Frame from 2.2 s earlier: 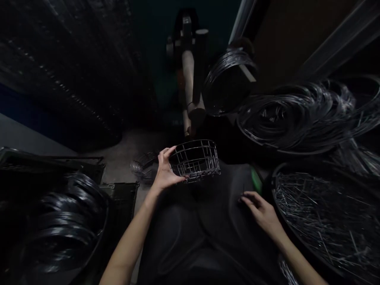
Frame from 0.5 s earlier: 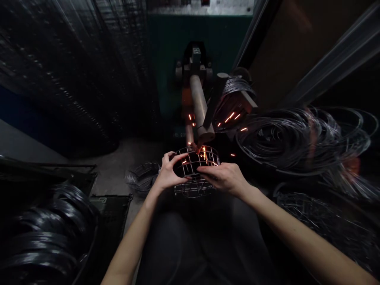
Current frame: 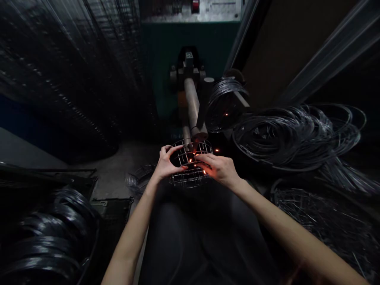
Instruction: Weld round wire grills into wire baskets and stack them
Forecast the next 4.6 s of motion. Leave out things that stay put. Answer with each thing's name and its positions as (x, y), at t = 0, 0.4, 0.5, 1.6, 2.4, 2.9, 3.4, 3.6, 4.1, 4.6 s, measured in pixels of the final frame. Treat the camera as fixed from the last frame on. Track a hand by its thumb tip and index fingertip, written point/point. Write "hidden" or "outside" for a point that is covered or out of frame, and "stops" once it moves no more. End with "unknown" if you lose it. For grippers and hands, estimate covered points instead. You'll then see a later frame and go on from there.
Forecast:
round wire basket: (191, 165) (188, 160) (187, 159) (187, 159) (187, 158) (188, 158) (187, 164) (186, 167) (195, 179) (195, 170)
left hand: (185, 168)/(181, 147) (182, 160)/(178, 140) (181, 159)/(178, 140) (182, 161)/(175, 142) (182, 160)/(174, 143) (185, 172)/(166, 144) unknown
right hand: (199, 163)/(195, 158) (199, 152)/(200, 152) (198, 151)/(199, 151) (225, 160)/(220, 159) (241, 169)/(231, 167) (248, 186)/(239, 187) (237, 205)/(234, 205) (228, 201)/(223, 187) (196, 192)/(195, 184) (200, 180)/(193, 174)

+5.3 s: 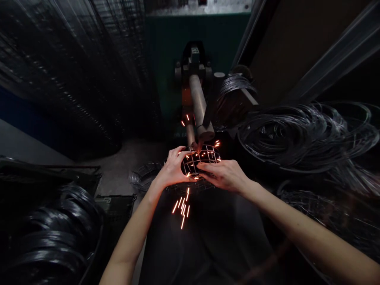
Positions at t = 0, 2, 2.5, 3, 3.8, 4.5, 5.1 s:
round wire basket: (198, 168) hidden (186, 155) (201, 182) (203, 178) (204, 165) (202, 167)
right hand: (203, 173)/(197, 166) (310, 210)/(307, 208) (310, 202)/(308, 202) unknown

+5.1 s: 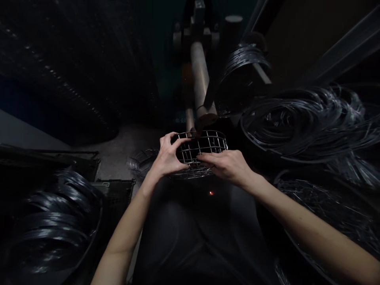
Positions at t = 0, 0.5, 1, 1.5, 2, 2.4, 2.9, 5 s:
round wire basket: (200, 154) (197, 147) (193, 140) (192, 139) (195, 161) (201, 157) (200, 151) hidden
left hand: (189, 163)/(189, 139) (191, 155)/(189, 130) (189, 143)/(185, 121) (180, 150)/(153, 128) (190, 177)/(187, 149) (195, 173)/(190, 148) (194, 166)/(189, 142) unknown
right hand: (206, 160)/(197, 155) (206, 149)/(200, 144) (207, 135)/(206, 134) (239, 194)/(231, 196) (198, 171)/(197, 174) (206, 170)/(200, 165) (205, 163)/(196, 156) (293, 212)/(290, 209)

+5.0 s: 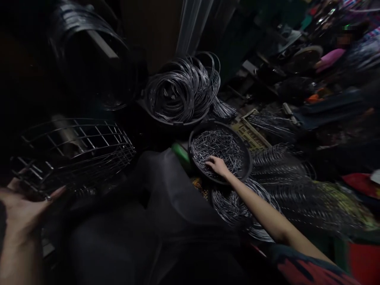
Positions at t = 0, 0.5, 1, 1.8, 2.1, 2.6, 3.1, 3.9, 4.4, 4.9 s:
round wire basket: hidden hidden (87, 198) (78, 198) (82, 195) (75, 190) (70, 189) (67, 177) (72, 171) (65, 196)
right hand: (205, 163)/(204, 162) (204, 153)/(203, 151) (199, 153)/(201, 154) (90, 215)/(81, 211) (95, 210)/(82, 209) (88, 198)/(72, 197) (82, 187)/(68, 185) (143, 168)/(143, 160) (180, 203)/(171, 200) (78, 238)/(93, 209)

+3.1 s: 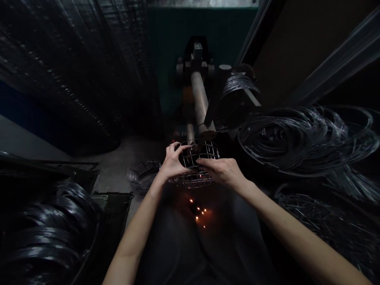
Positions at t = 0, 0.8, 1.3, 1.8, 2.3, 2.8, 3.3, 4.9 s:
round wire basket: (195, 164) (194, 156) (192, 154) (191, 166) (199, 174) (201, 175) (203, 172) (190, 163)
short wire piece: hidden hidden hidden (226, 177) (197, 175) (197, 173) (202, 173) (201, 156)
left hand: (192, 172)/(190, 148) (191, 162)/(184, 135) (182, 170)/(167, 140) (182, 181)/(169, 150) (190, 191)/(192, 166) (189, 190)/(194, 167) (193, 187)/(194, 166) (192, 166)/(190, 145)
right hand: (203, 167)/(197, 161) (248, 181)/(245, 175) (249, 241)/(238, 229) (232, 193)/(230, 184) (197, 192)/(196, 178) (205, 186)/(198, 173) (208, 186)/(200, 177) (207, 161)/(205, 160)

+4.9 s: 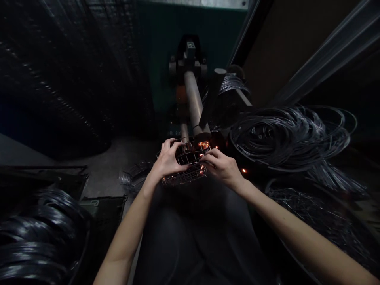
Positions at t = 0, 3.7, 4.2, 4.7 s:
round wire basket: (186, 163) hidden (199, 210) (196, 214)
round wire grill: hidden hidden (228, 99) (240, 186)
right hand: (203, 161)/(201, 160) (251, 142)/(246, 142) (244, 82)/(241, 91) (263, 169)/(264, 170)

